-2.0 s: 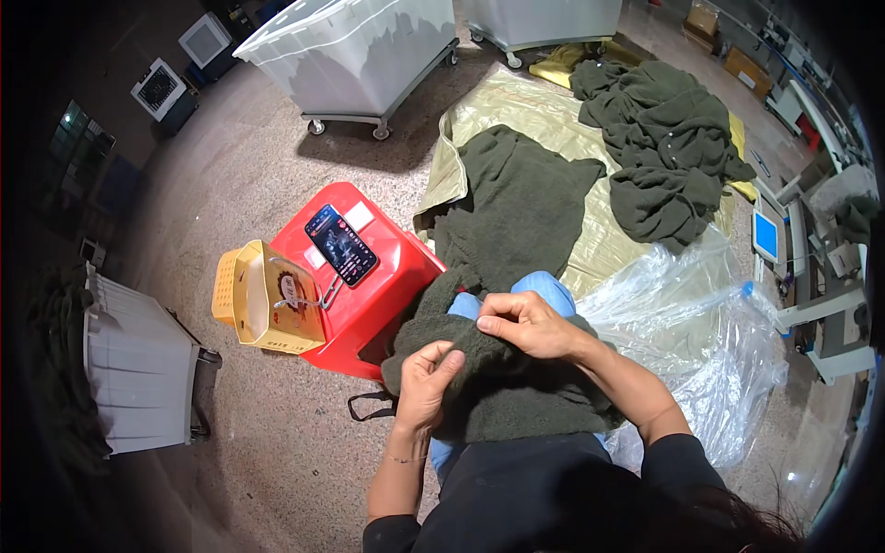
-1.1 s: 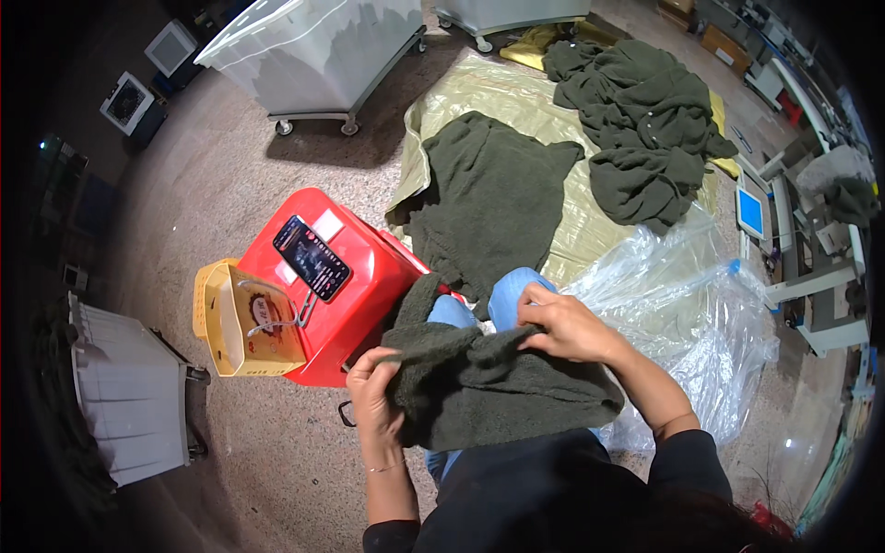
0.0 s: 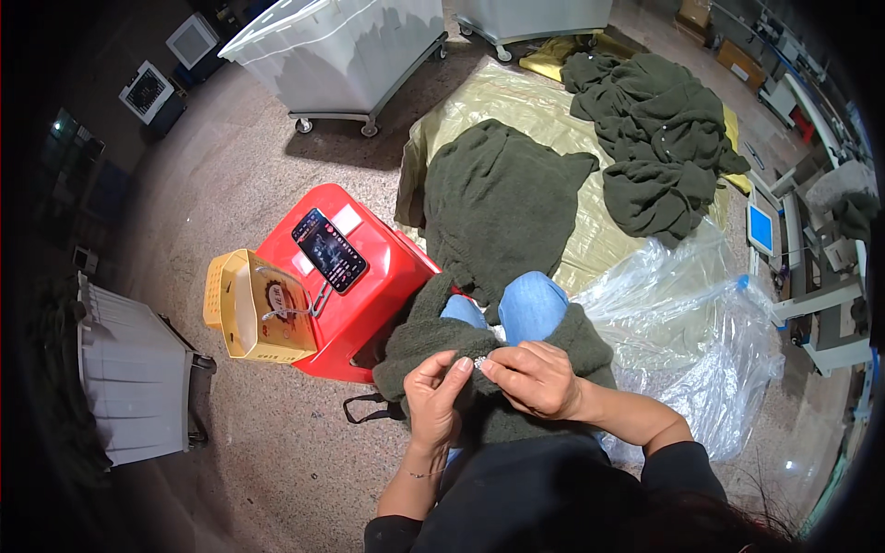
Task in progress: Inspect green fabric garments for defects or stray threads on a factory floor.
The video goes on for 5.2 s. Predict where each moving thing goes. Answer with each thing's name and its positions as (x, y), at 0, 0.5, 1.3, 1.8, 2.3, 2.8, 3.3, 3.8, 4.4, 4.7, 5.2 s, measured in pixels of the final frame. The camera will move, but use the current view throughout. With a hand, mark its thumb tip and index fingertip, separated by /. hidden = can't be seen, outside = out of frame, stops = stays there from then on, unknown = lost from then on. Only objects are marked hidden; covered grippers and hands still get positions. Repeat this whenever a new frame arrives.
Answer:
dark green knit garment: (491, 376) (479, 389) (484, 384) (489, 382) (486, 386) (486, 392) (477, 390) (491, 393) (496, 388) (510, 384) (500, 383)
left hand: (466, 364)/(466, 353) (486, 388)/(483, 381) (467, 374)/(462, 370) (470, 380)/(469, 362) (446, 375)/(441, 362) (459, 372)/(452, 360) (446, 361)/(439, 350) (462, 382)/(460, 369) (436, 366)/(437, 354) (409, 370)/(420, 363) (417, 364)/(427, 360)
right hand: (495, 372)/(490, 365) (514, 376)/(487, 362) (506, 375)/(495, 361) (497, 375)/(495, 363) (487, 352)/(478, 335) (464, 356)/(472, 355) (460, 372)/(472, 370) (484, 373)/(492, 362) (494, 379)/(497, 359) (552, 344)/(548, 332) (560, 337)/(547, 322)

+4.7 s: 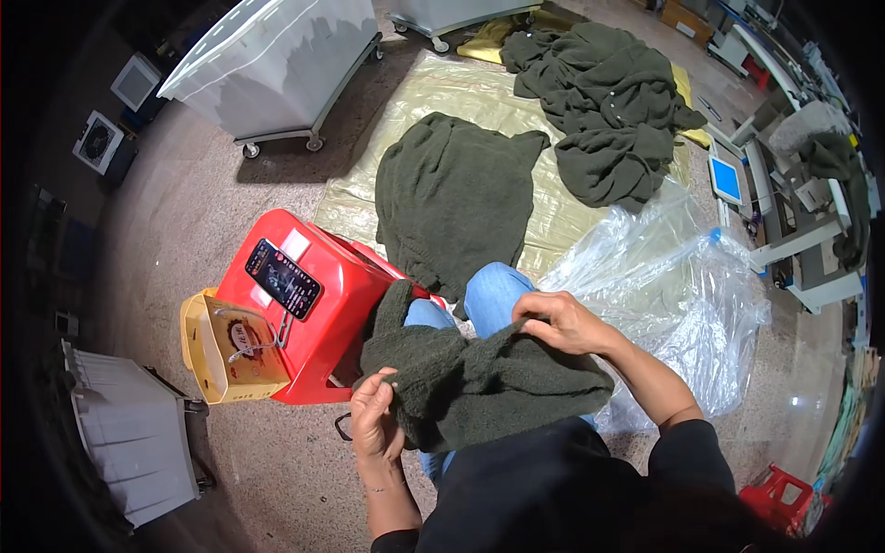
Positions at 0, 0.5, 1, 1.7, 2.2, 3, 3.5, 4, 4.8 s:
dark green knit garment: (487, 382) (482, 377) (475, 370) (478, 387) (472, 364) (469, 365) (467, 367) (480, 375) (623, 62)
left hand: (382, 384)/(393, 374) (389, 377)/(398, 371) (445, 374)/(447, 367) (445, 389)/(434, 381) (436, 390)/(432, 391) (448, 403)/(439, 407) (436, 398)/(435, 398) (462, 455)/(465, 442) (443, 374)/(413, 343)
right hand: (524, 335)/(518, 323) (532, 325)/(515, 313) (472, 383)/(461, 377) (473, 378)/(453, 374) (465, 403)/(468, 391) (465, 421)/(475, 406) (467, 394)/(463, 387) (519, 420)/(479, 409) (536, 238)/(531, 233)

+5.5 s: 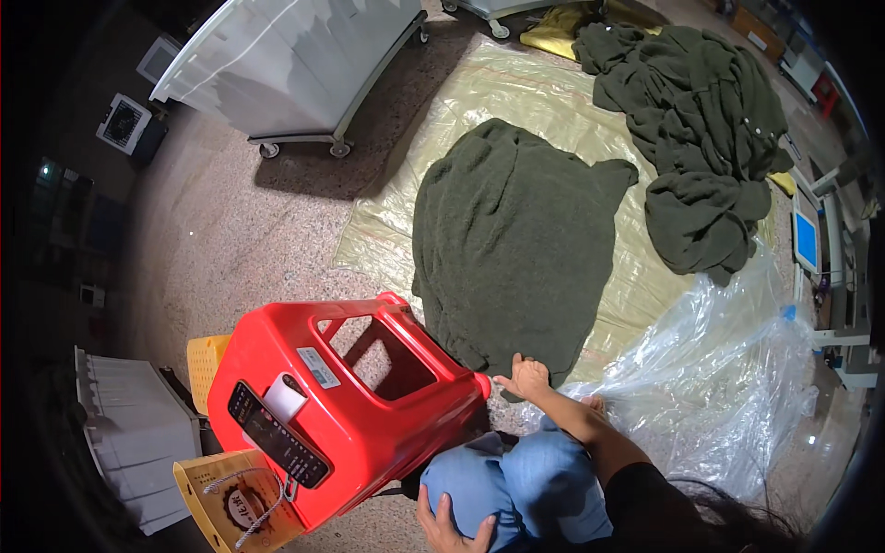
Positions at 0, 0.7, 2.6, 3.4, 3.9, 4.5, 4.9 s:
dark green knit garment: (514, 246) (548, 280) outside (518, 550) outside stops
left hand: (489, 516)/(446, 490) (562, 370)/(563, 318) outside (467, 542)/(469, 536) outside/(474, 551) outside outside
right hand: (500, 379)/(521, 365) (611, 425)/(618, 412) outside outside outside outside outside

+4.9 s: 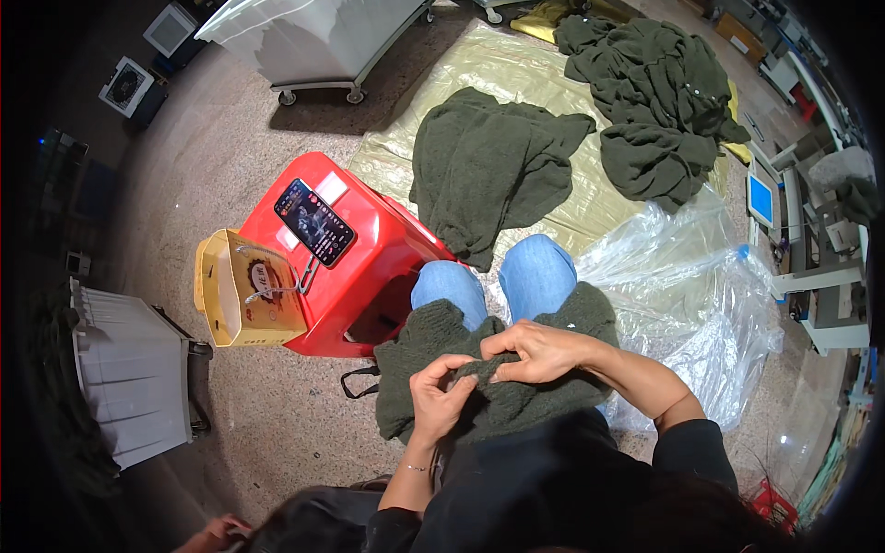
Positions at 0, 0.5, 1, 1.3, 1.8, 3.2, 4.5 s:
dark green knit garment: (498, 373) (497, 375) (494, 365) (495, 363) (497, 368) (478, 379) (480, 374)
small metal thread snips: (307, 274) (307, 274) (307, 274) (307, 274) (307, 274) (307, 274) (460, 287)
left hand: (474, 374)/(471, 363) (471, 369)/(470, 357) (467, 366)/(463, 352) (468, 363)/(461, 349) (462, 367)/(465, 361) (468, 345)/(470, 341) (459, 343)/(465, 344)
right hand: (496, 379)/(498, 367) (497, 369)/(493, 350) (489, 371)/(506, 367) (489, 365)/(505, 362) (488, 380)/(493, 372) (496, 341)/(486, 325) (477, 296)/(485, 279)

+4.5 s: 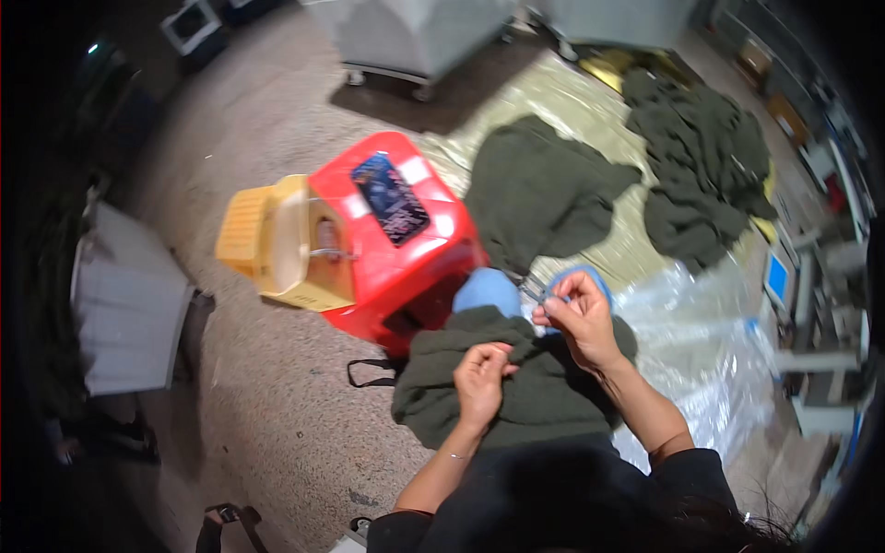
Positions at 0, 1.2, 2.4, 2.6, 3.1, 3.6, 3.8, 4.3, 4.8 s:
dark green knit garment: (514, 384) (530, 376) (527, 378) (526, 378) (527, 379) (526, 380) (527, 380) (526, 382) (519, 380)
small metal thread snips: (539, 293) (536, 378) (532, 391) (531, 391) (533, 391) (528, 392) (525, 392) (528, 392) (561, 364)
left hand: (502, 351)/(507, 353) (510, 385)/(513, 388) (504, 388)/(506, 390) (505, 388)/(506, 391) (510, 390)/(512, 394) (504, 388)/(508, 394) (505, 387)/(508, 393) (508, 393)/(511, 397) (492, 393)/(496, 399)
right hand: (541, 308)/(551, 295) (541, 378)/(526, 383) (533, 400)/(549, 394) (532, 398)/(548, 394) (533, 392)/(553, 390) (534, 398)/(550, 392) (530, 400)/(546, 393) (530, 394)/(551, 394) (561, 366)/(563, 354)

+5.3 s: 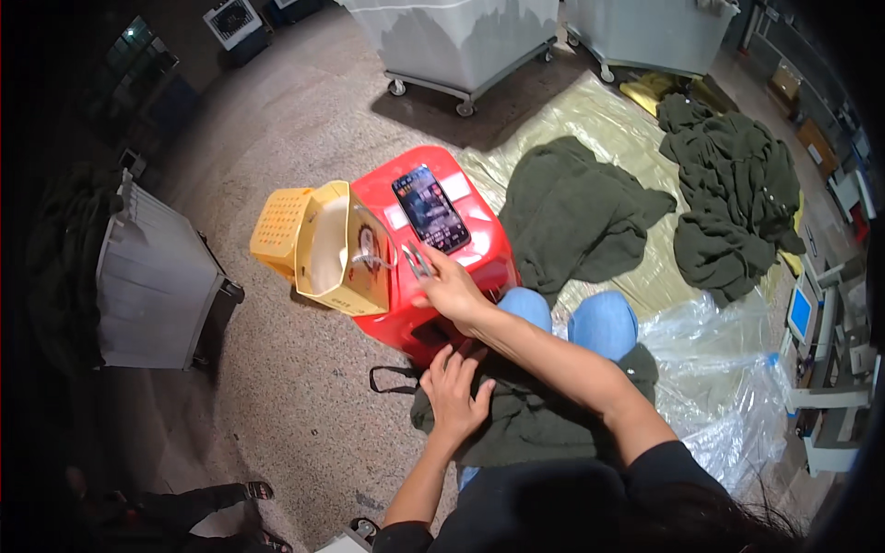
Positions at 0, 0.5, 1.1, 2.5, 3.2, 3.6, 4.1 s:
dark green knit garment: (532, 408) (537, 407) (540, 407) (558, 401) stops
small metal thread snips: (418, 261) (396, 255) stops
left hand: (491, 387)/(475, 362) (492, 370)/(493, 359) (456, 365)/(455, 363) (547, 383)/(545, 379) (545, 393)/(545, 378) (547, 391)/(551, 376) (542, 384)/(544, 371)
right hand: (423, 286)/(420, 250) (591, 354)/(581, 342) (561, 376)/(563, 351) (581, 398)/(568, 388) (580, 392)/(569, 380) stops

